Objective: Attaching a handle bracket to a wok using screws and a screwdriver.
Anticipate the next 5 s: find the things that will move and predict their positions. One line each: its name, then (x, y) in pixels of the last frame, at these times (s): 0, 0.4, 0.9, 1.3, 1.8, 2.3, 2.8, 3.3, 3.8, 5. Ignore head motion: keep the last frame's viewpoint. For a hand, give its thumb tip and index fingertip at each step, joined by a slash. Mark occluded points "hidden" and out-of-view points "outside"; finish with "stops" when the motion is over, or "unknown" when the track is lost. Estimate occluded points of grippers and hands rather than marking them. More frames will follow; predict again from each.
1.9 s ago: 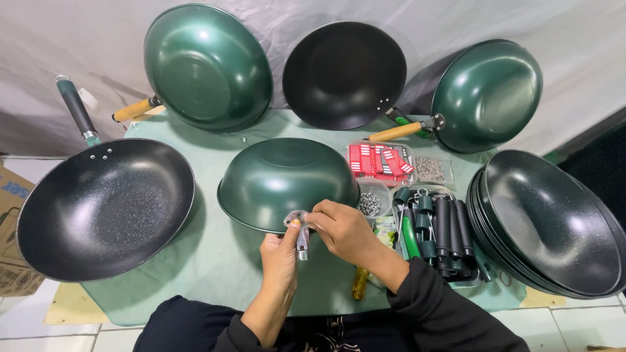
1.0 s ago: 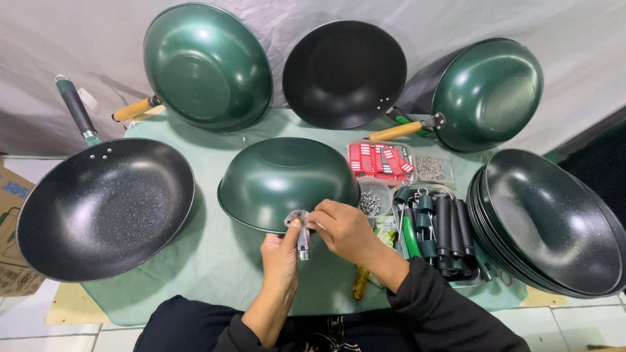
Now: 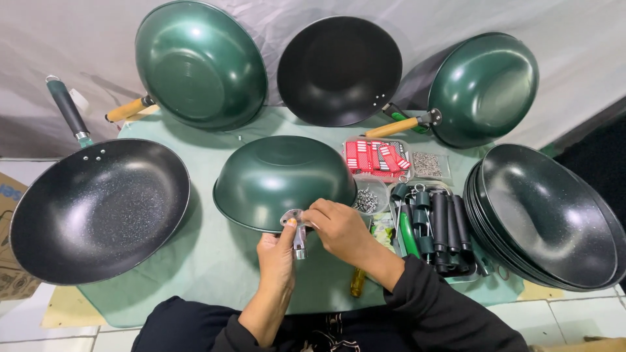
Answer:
right hand: (311, 222)/(305, 217) (309, 221)/(309, 217) (378, 173)/(376, 169) (370, 194)/(369, 192) (368, 183)/(363, 179) (360, 202)/(355, 196) (307, 266)/(301, 261) (306, 223)/(299, 214) (307, 225)/(300, 214) (290, 233)/(288, 232)

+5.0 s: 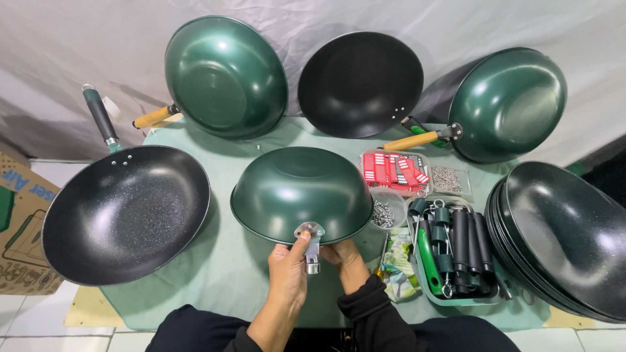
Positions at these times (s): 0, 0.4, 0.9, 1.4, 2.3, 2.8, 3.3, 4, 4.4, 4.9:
silver metal handle bracket: (312, 244) (312, 244) (298, 244) (300, 246) (303, 248) (303, 248) (303, 249) (305, 248) (312, 248) (315, 249)
small silver fastener: (320, 232) (320, 232) (307, 231) (310, 233) (312, 234) (312, 234) (312, 236) (313, 234) (320, 235) hidden
left hand: (304, 238)/(303, 230) (303, 237)/(304, 230) (290, 236)/(292, 228) (292, 238)/(294, 231) (296, 239)/(299, 230) (295, 238)/(298, 232) (296, 239)/(299, 231) (297, 239)/(300, 232) (301, 238)/(306, 236) (301, 238)/(310, 246)
right hand: (304, 241)/(302, 241) (304, 254)/(304, 254) (368, 262)/(362, 268) (384, 209)/(378, 205) (376, 211)/(374, 209) (375, 212)/(371, 204) (377, 214)/(373, 211) (380, 181)/(381, 182) (327, 228)/(319, 217) (314, 236)/(309, 231)

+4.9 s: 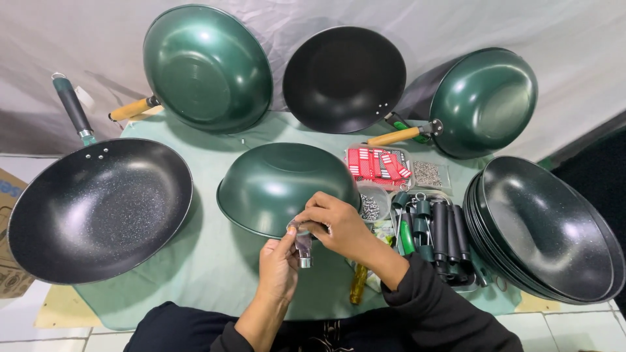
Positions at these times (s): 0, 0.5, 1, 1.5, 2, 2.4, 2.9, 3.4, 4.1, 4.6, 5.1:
right hand: (303, 227)/(298, 222) (310, 224)/(301, 218) (309, 216)/(307, 203) (305, 225)/(300, 222) (304, 213)/(308, 210) (306, 227)/(298, 220) (302, 218)/(307, 214) (313, 224)/(300, 219) (315, 207)/(313, 202) (305, 220)/(307, 217) (317, 204)/(316, 197)

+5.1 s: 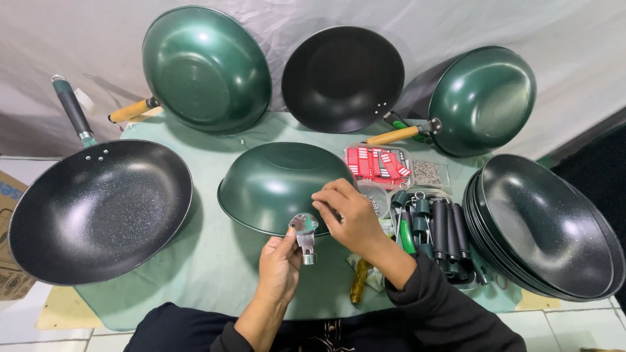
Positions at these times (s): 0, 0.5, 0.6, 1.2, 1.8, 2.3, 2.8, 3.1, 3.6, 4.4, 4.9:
right hand: (317, 204)/(316, 198) (308, 221)/(305, 216) (306, 220)/(308, 216) (312, 217)/(306, 208) (303, 220)/(307, 217) (312, 213)/(309, 205) (304, 221)/(304, 217) (302, 218)/(304, 215) (307, 222)/(303, 216) (373, 188)/(371, 184) (363, 201)/(359, 192)

